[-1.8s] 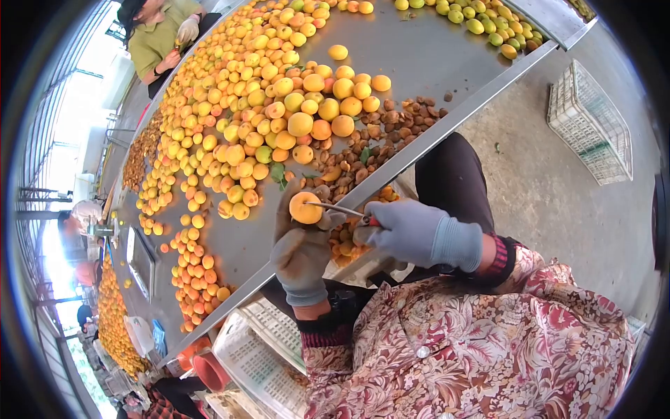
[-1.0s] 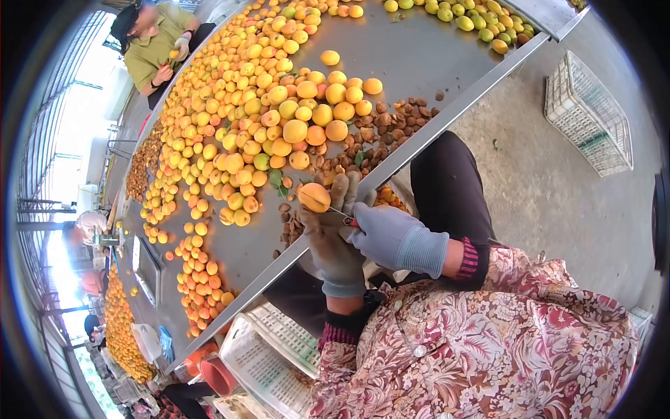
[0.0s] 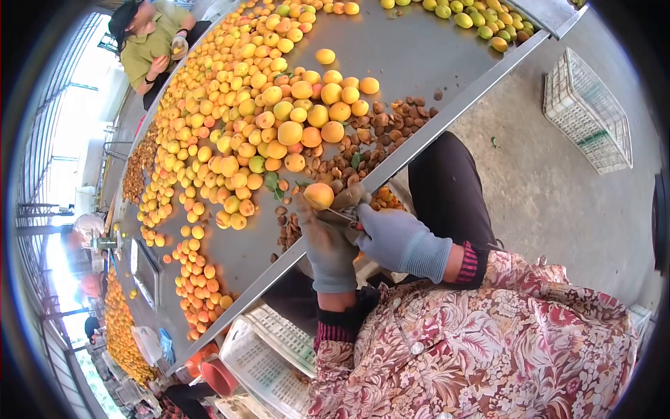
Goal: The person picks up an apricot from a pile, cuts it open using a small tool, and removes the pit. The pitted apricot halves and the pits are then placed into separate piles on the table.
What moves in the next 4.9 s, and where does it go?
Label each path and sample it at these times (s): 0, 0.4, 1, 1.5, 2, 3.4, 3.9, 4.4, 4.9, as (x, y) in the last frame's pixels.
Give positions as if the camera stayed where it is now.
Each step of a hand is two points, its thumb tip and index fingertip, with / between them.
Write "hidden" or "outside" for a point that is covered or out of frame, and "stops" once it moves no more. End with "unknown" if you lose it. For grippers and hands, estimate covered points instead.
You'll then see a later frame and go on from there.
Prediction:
red-handled curved pitting knife: (355, 223) (359, 219) (364, 210) (372, 227) (355, 190) (337, 180) (335, 177) (333, 176) (335, 183)
orange apricot: (318, 197) (320, 192) (337, 191) (323, 195) (335, 213) (322, 211) (318, 209) (314, 207) (323, 214)
left hand: (304, 200)/(338, 185) (302, 196)/(335, 178) (319, 190)/(350, 179) (298, 191)/(344, 183) (317, 208)/(311, 194) (311, 211)/(304, 191) (328, 201)/(310, 197) (314, 200)/(297, 188) (336, 211)/(310, 200)
right hand: (358, 239)/(368, 218) (362, 234)/(375, 217) (365, 227)/(376, 211) (370, 239)/(381, 224) (332, 193)/(331, 208) (313, 181)/(313, 198) (310, 182)/(318, 202) (307, 177)/(310, 195) (315, 190)/(312, 201)

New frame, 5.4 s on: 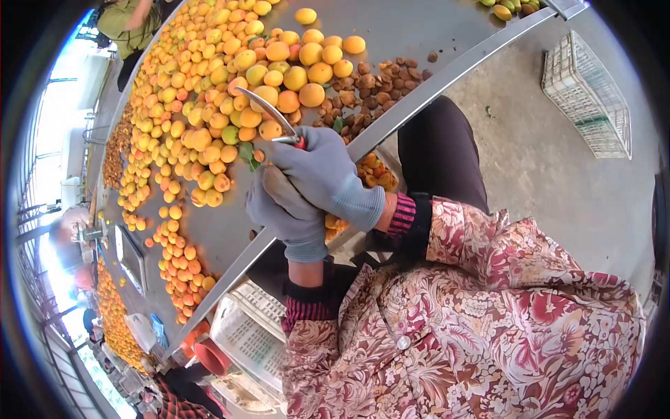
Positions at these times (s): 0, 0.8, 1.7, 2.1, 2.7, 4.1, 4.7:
red-handled curved pitting knife: (298, 141) (347, 144) (318, 149) (320, 159) (343, 72) (325, 83) (336, 98)
orange apricot: (309, 178) (326, 156) (299, 183) (291, 183) (304, 199) (281, 182) (289, 184)
left hand: (289, 167)/(286, 173) (313, 209)/(324, 216) (310, 185)/(283, 158) (305, 190)/(276, 164) (320, 198)/(291, 174) (291, 166)/(281, 159) (308, 174)/(286, 160)
right hand: (272, 150)/(282, 162) (329, 143)/(314, 134) (299, 173)/(292, 171) (296, 179)/(287, 167) (301, 74)/(264, 74) (285, 90)/(283, 77) (307, 98)/(301, 94)

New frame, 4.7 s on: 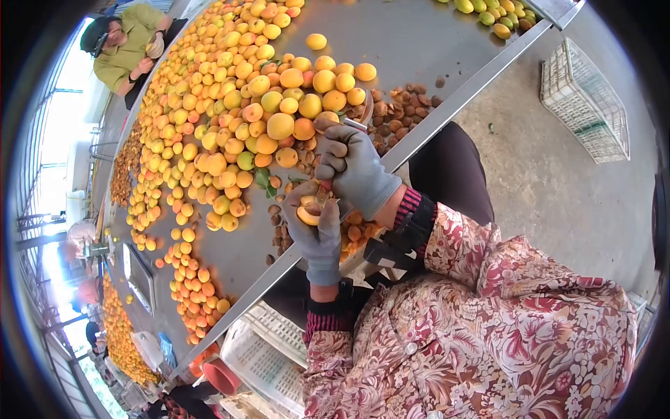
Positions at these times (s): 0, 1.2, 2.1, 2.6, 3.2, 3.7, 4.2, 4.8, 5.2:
red-handled curved pitting knife: (354, 128) (347, 140) (350, 204) (348, 203) (379, 137) (403, 156) (408, 161) (380, 212) (354, 103)
orange apricot: (311, 212) (311, 225) (333, 229) (338, 230) hidden hidden hidden hidden hidden
large yellow apricot: (280, 127) (280, 127) (280, 127) (280, 127) (280, 127) (280, 127) (265, 165) (277, 231) (314, 222)
left hand: (330, 202)/(307, 189) (268, 227)/(333, 206) (295, 210)/(331, 196) (308, 207)/(352, 202) (355, 250)/(339, 239) (299, 138)/(263, 112) (260, 167)/(261, 145) (251, 239)/(283, 191) (280, 227)/(306, 197)
right hand: (326, 128)/(320, 124) (323, 168)/(307, 159) (330, 223)/(324, 219) (332, 220)/(333, 215) (362, 144)/(366, 152) (389, 156)/(378, 177) (388, 170)/(379, 182) (362, 213)/(349, 239) (319, 95)/(267, 113)

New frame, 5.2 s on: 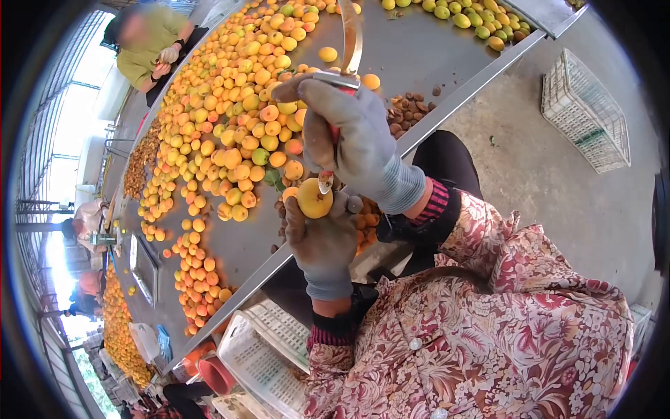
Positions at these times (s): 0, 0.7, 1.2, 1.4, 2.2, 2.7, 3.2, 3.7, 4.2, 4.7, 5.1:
red-handled curved pitting knife: (343, 91) (338, 98) (347, 99) (336, 87) (350, 110) (341, 216) (343, 217) (344, 210) (348, 206) stops
large yellow apricot: (314, 198) (310, 195) (294, 186) (302, 186) (291, 194) (283, 199) (288, 199) (304, 191) (310, 189) stops
left hand: (285, 202)/(309, 177) (291, 204)/(306, 173) (273, 195)/(287, 161) (281, 200)/(294, 162) (275, 202)/(284, 168) (267, 209)/(266, 178) (277, 207)/(275, 179) (286, 198)/(307, 170) (308, 199)/(306, 176) (289, 194)/(325, 170) (293, 198)/(316, 171)
right hand: (318, 84)/(283, 97) (313, 108)/(299, 115) (339, 79)/(313, 87) (322, 82)/(293, 97) (341, 99)/(325, 108) (331, 229)/(341, 235) (337, 230)/(353, 230) (338, 222)/(354, 222) (345, 222)/(357, 213) (342, 222)/(353, 219) (348, 212)/(354, 219)

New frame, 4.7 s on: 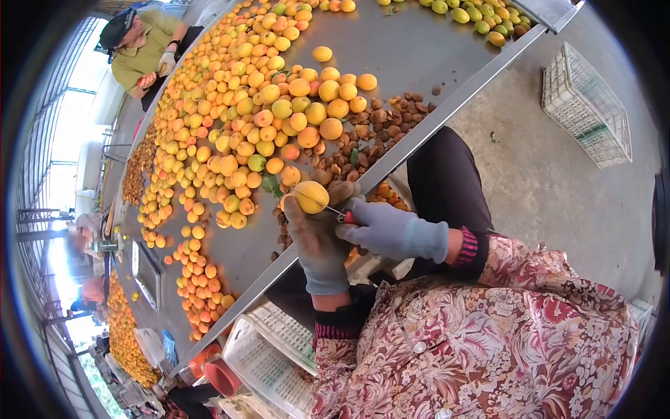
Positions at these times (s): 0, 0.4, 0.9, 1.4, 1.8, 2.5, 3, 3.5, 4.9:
red-handled curved pitting knife: (345, 217) (348, 215) (346, 213) (350, 215) (354, 212) (358, 198) (362, 213) (389, 157) (340, 150)
large yellow apricot: (310, 197) (311, 200) (307, 196) (311, 194) (319, 195) (330, 182) (325, 185) (326, 194) (330, 185)
left hand: (286, 206)/(323, 179) (291, 210)/(314, 179) (291, 203)/(322, 181) (287, 195)/(332, 181) (297, 195)/(333, 183) (310, 190)/(342, 174) (303, 191)/(343, 177) (308, 207)/(326, 180) (345, 181)/(321, 170)
right hand: (343, 232)/(354, 227) (349, 222)/(355, 227) (344, 219)/(350, 226) (349, 221)/(354, 223) (354, 216)/(360, 224) (356, 201)/(362, 224) (358, 218)/(367, 228) (366, 181)/(366, 190) (325, 160)/(319, 170)

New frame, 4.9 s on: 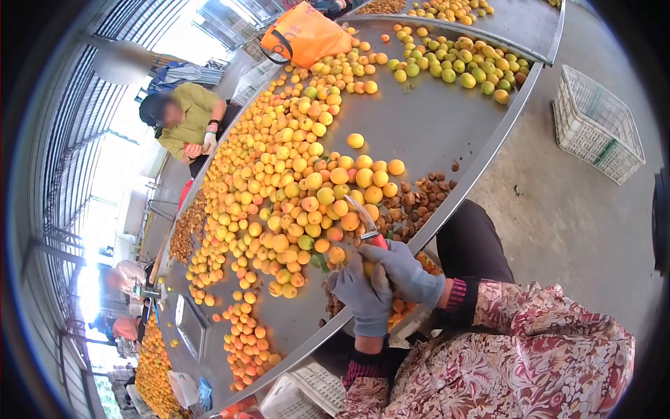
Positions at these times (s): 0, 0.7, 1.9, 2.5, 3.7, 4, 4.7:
red-handled curved pitting knife: (376, 238) (370, 246) (350, 257) (387, 290) (391, 233) (385, 229) (393, 209)
large yellow apricot: (368, 266) (362, 272) (327, 264) (332, 285) (377, 290) (375, 287) (377, 277)
left hand: (380, 263)/(361, 255) (371, 270)/(346, 258) (343, 261)/(324, 257) (312, 289)/(332, 270) (363, 299)/(364, 269) (360, 281)/(359, 265) (374, 273)/(372, 259)
right hand: (364, 247)/(360, 254) (356, 250)/(357, 266) (337, 257)/(340, 262) (381, 304)/(377, 296) (366, 252)/(353, 245) (361, 248)/(352, 242) (370, 221)/(353, 221)

